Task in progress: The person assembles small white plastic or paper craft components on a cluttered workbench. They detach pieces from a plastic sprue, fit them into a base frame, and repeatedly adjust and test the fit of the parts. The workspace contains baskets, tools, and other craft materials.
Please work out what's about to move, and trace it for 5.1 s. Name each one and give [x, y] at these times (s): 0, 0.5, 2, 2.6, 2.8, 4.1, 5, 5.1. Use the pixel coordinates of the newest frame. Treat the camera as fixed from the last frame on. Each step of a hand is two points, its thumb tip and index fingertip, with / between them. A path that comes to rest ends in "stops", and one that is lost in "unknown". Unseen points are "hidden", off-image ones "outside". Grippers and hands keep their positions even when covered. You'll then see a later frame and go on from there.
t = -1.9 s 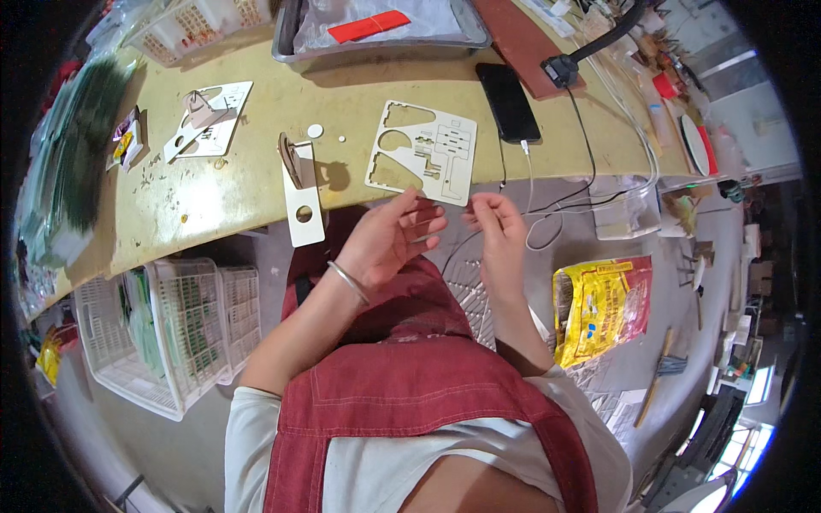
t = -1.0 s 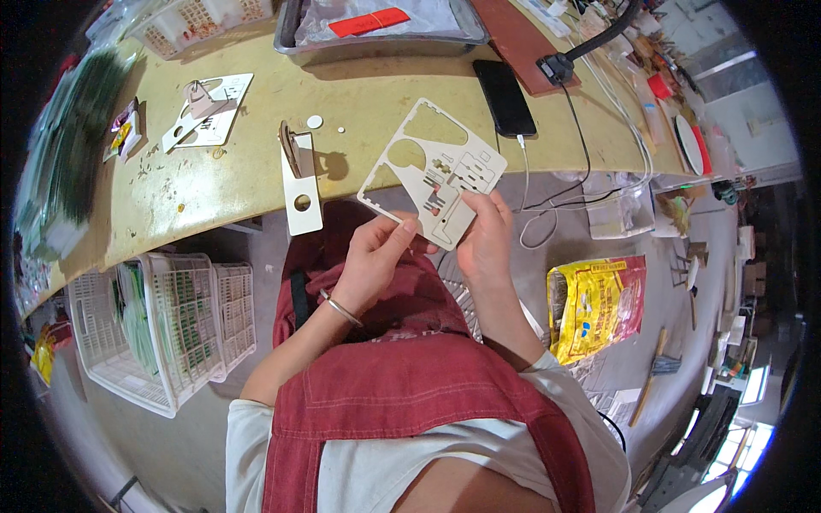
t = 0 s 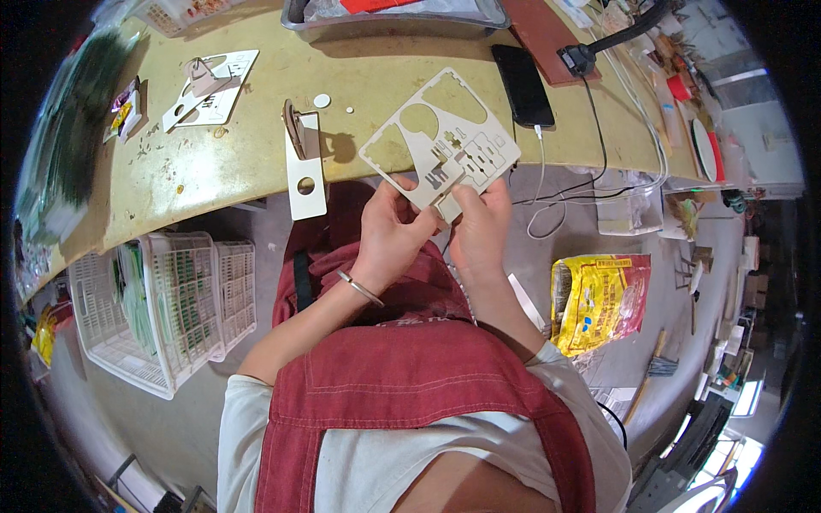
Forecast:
white T-shaped lever piece: hidden hidden [503, 189] [507, 205] [503, 210] hidden [485, 227] hidden
left hand: [432, 209]/[418, 189] [427, 199]/[417, 179] [421, 185]/[422, 169] [421, 186]/[424, 168] [424, 189]/[425, 171] [429, 154]/[408, 141] [404, 127]/[414, 129] [411, 130]/[419, 134]
right hand: [455, 184]/[464, 158] [466, 178]/[471, 143] [510, 177]/[506, 172] [522, 182]/[515, 166] [523, 174]/[501, 163] [443, 199]/[450, 176] [483, 193]/[476, 145] [464, 177]/[470, 145]

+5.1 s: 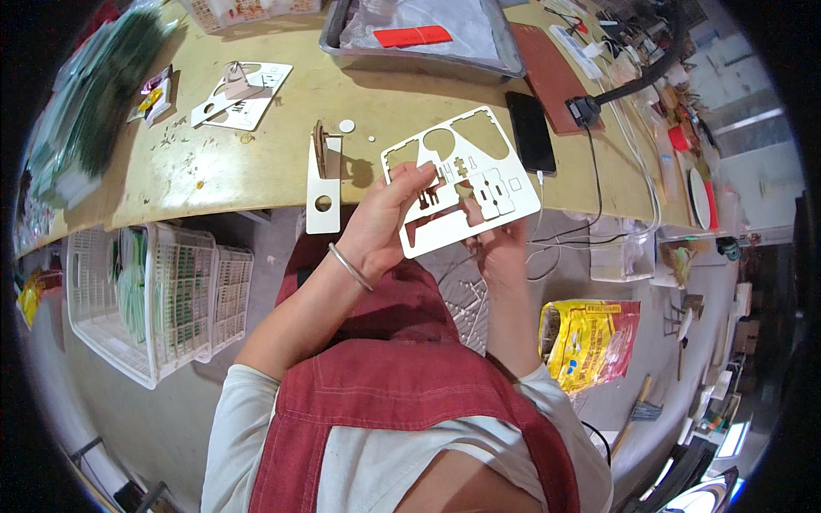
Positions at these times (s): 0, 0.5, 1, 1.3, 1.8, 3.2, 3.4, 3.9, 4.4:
white laser-cut parts sheet: [462, 181] [462, 193] [462, 188] [462, 190] [467, 195] [458, 139] stops
white T-shaped lever piece: hidden hidden hidden hidden hidden [488, 243] [466, 242] [419, 264] [384, 243]
small white forked clip: hidden hidden hidden hidden hidden [484, 212] [457, 185] [390, 196] [321, 211]
left hand: [426, 164]/[432, 169] [433, 177]/[432, 182] [428, 171]/[427, 180] [434, 179]/[434, 184] [447, 179]/[443, 191] [431, 181]/[409, 136] [435, 202]/[447, 168] [388, 236]/[396, 209] [312, 222]/[318, 207]
right hand: [468, 212]/[476, 184] [456, 211]/[464, 183] [450, 205]/[462, 176] [459, 206]/[467, 183] [470, 209]/[480, 185] [491, 201]/[483, 197] [459, 202]/[451, 195] [399, 223]/[392, 221] [388, 222]/[381, 193]

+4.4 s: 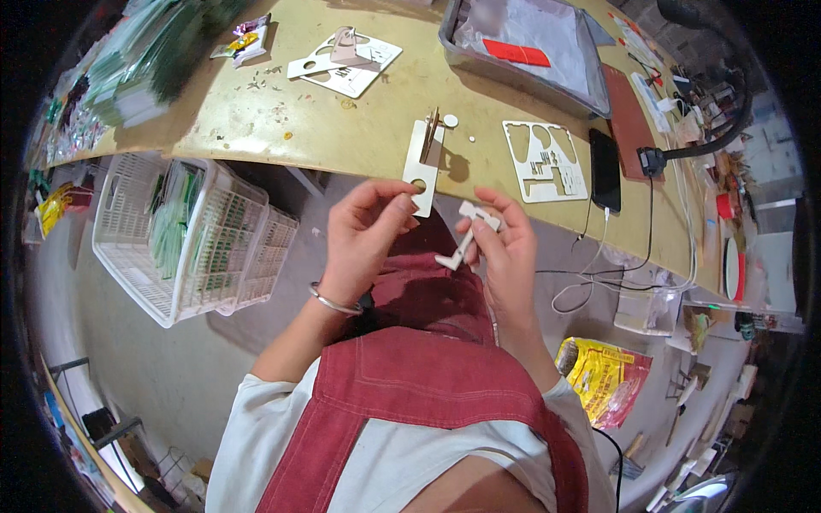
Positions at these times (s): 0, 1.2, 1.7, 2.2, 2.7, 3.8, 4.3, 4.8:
white T-shaped lever piece: [466, 239] [467, 210] [460, 223] [451, 182] [468, 182] [466, 176] [464, 172] [473, 204]
small white forked clip: [416, 192] [392, 203] [394, 207] [389, 206] [411, 212] [435, 212] [435, 216] [453, 210]
left hand: [406, 200]/[413, 188] [379, 200]/[383, 193] [382, 204]/[388, 193] [378, 203]/[383, 195] [403, 212]/[404, 209] [427, 214]/[429, 208] [428, 216]/[433, 208] [442, 204]/[450, 202]
right hand: [475, 220]/[473, 191] [494, 202]/[486, 173] [464, 201]/[462, 175] [475, 201]/[453, 195] [486, 203]/[474, 198] [483, 199]/[482, 193] [480, 194]/[480, 187] [480, 238]/[482, 207]

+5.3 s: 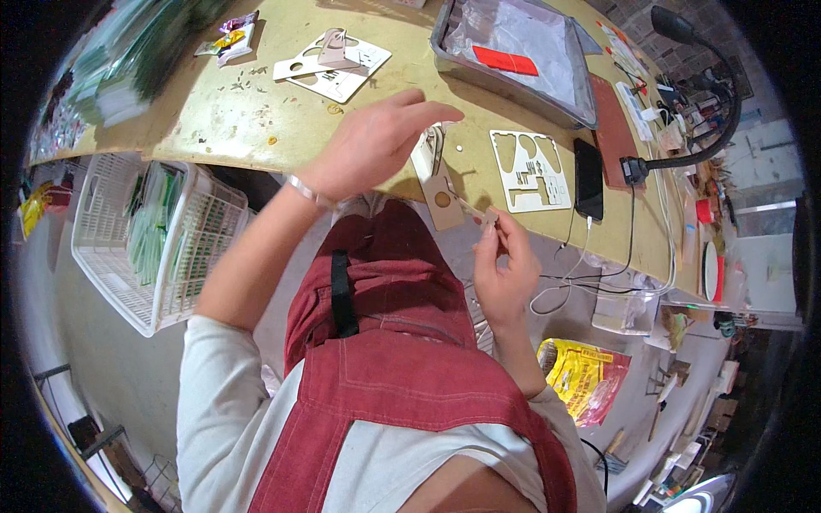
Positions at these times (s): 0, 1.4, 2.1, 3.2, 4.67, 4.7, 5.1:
white T-shaped lever piece: [472, 212] [454, 192] [447, 183] [444, 181] [444, 179] [444, 179] [457, 199]
small white forked clip: hidden hidden hidden [424, 165] [366, 136] stops
left hand: [418, 129]/[456, 114] [420, 121]/[441, 125] [417, 122]/[437, 124] [414, 170]/[413, 162] [362, 142]/[360, 132] [362, 143]/[360, 133] [355, 145]/[356, 133]
right hand: [483, 231]/[490, 210] [463, 209]/[468, 208] [454, 204]/[459, 202] [453, 200]/[457, 199] [445, 197]/[454, 190] [445, 197]/[454, 190] [465, 218]/[473, 207]

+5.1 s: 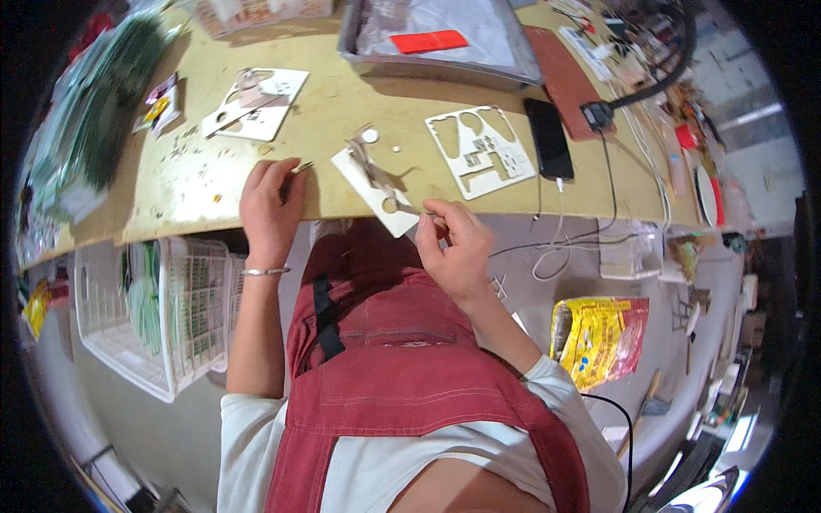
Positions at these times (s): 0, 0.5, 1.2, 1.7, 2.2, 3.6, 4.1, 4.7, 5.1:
white laser-cut parts sheet: [480, 151] [480, 151] [476, 179] [498, 206] [485, 162] [488, 133] [487, 135] [493, 129] [498, 132]
white T-shaped lever piece: [403, 205] [384, 187] stops
left hand: [297, 175]/[295, 163] [292, 176]/[291, 163] [463, 234]/[481, 242] [473, 242]/[485, 247] [469, 195]/[476, 199] [480, 164]/[485, 170] [471, 159]/[484, 167] [460, 156]/[483, 163] [467, 161]/[489, 168]
right hand: [422, 219]/[427, 205] [493, 173]/[528, 144] [491, 201]/[526, 162] [530, 207]/[526, 181] [511, 162]/[507, 145] [509, 132]/[507, 116] [518, 119]/[500, 112] [537, 137]/[510, 118] [530, 145]/[523, 122]

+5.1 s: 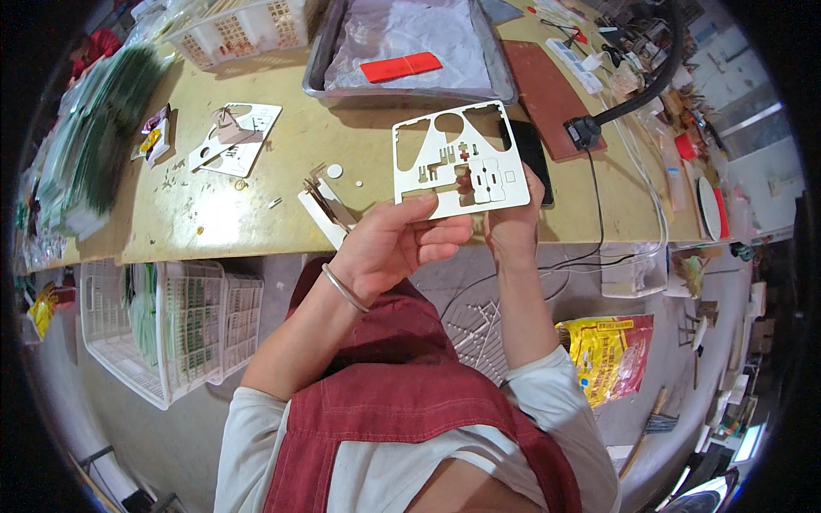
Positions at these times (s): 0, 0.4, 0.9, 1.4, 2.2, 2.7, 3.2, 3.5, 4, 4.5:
white laser-cut parts sheet: [459, 162] [439, 157] [436, 177] stops
tiny white connector pin: hidden [507, 164] [497, 191] [404, 249] [329, 224] [332, 205] [334, 202] stops
left hand: [424, 196]/[451, 200] [424, 184]/[441, 186] [413, 221]/[440, 228] [386, 254]/[393, 246] [325, 230]/[325, 224] [328, 211]/[324, 206] [334, 208]/[320, 202] stops
right hand: [493, 174]/[488, 148] [508, 169]/[506, 161] [506, 195]/[496, 192] [406, 258]/[410, 250] [361, 231]/[364, 210] [364, 229]/[365, 218] [360, 232]/[363, 220] [361, 231]/[362, 220] [370, 249]/[371, 236] [368, 237]/[367, 225]

